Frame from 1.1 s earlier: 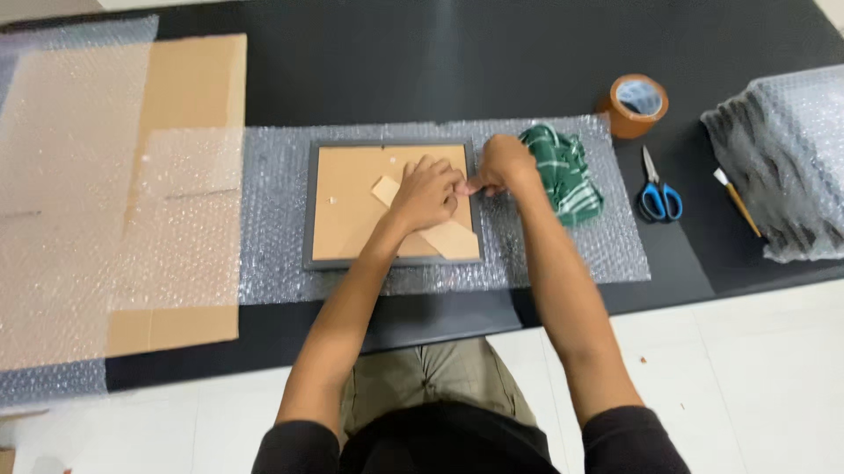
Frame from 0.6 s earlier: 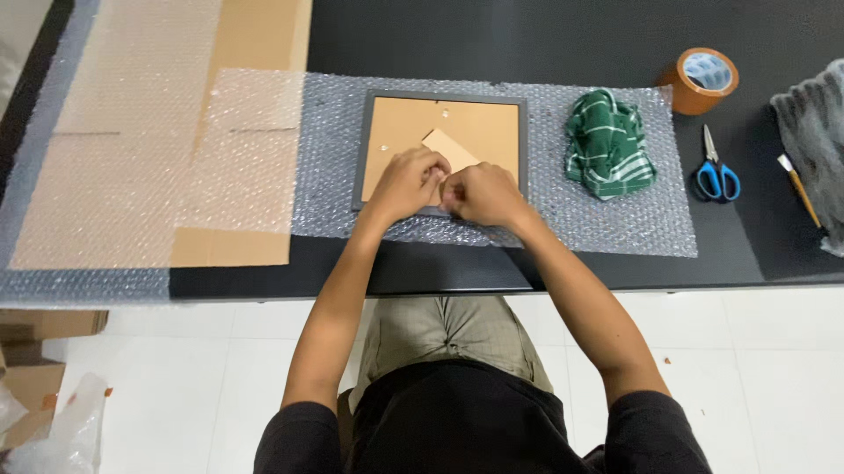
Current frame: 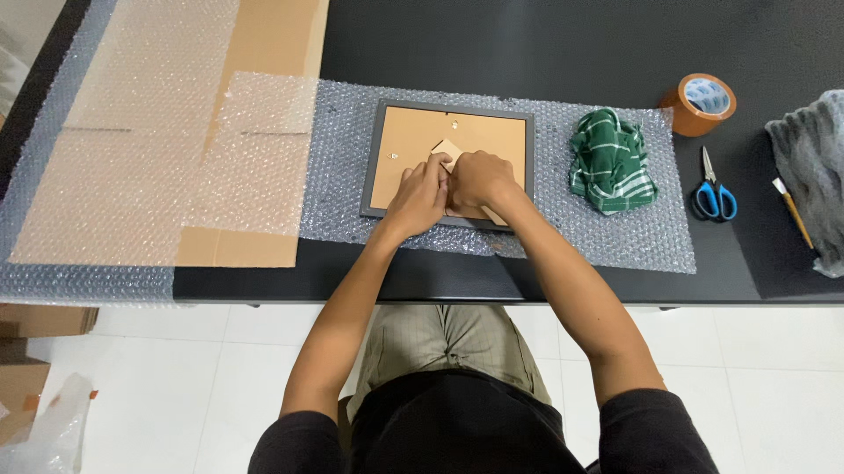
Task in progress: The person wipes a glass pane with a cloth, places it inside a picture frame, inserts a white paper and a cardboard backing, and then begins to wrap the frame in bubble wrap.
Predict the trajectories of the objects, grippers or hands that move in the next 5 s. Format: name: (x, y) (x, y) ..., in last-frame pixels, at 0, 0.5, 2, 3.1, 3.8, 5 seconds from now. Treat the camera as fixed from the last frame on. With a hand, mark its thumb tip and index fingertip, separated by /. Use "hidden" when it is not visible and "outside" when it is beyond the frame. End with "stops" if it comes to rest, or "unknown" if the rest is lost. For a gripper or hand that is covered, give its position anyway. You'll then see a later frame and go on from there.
green plaid cloth: (611, 161) (611, 161) (631, 141) (750, 198) stops
long bubble wrap strip: (446, 174) (446, 174) (446, 174) (454, 178) (395, 169) (385, 171)
left hand: (443, 191)/(453, 165) (446, 167)/(457, 148) (524, 180)/(519, 152) (645, 245)/(640, 238) (448, 139)/(438, 111) (270, 144)/(260, 126)
right hand: (459, 196)/(461, 187) (468, 170)/(476, 169) (626, 161)/(645, 127) (650, 226)/(674, 225) (448, 191)/(445, 165) (308, 188)/(308, 173)

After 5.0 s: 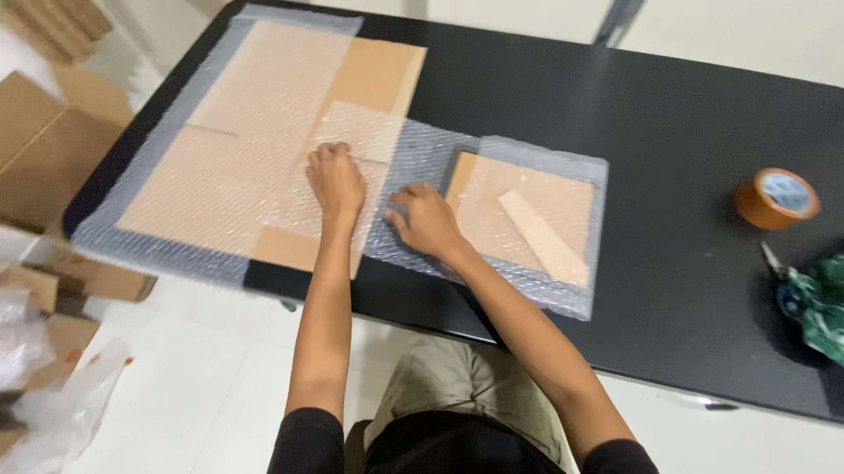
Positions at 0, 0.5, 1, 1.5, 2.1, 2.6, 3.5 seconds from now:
long bubble wrap strip: (455, 211) (456, 205) (497, 202) (519, 216) stops
left hand: (359, 170)/(356, 153) (304, 170)/(291, 140) (490, 160)/(467, 83) (492, 201)/(496, 178) (514, 198)/(517, 178) (527, 211)/(517, 178) (553, 230)/(546, 194)
right hand: (387, 215)/(389, 202) (347, 193)/(351, 185) (493, 122)/(487, 122) (573, 216)/(575, 219) (520, 212)/(535, 186) (589, 221)/(597, 199) (582, 234)/(584, 206)

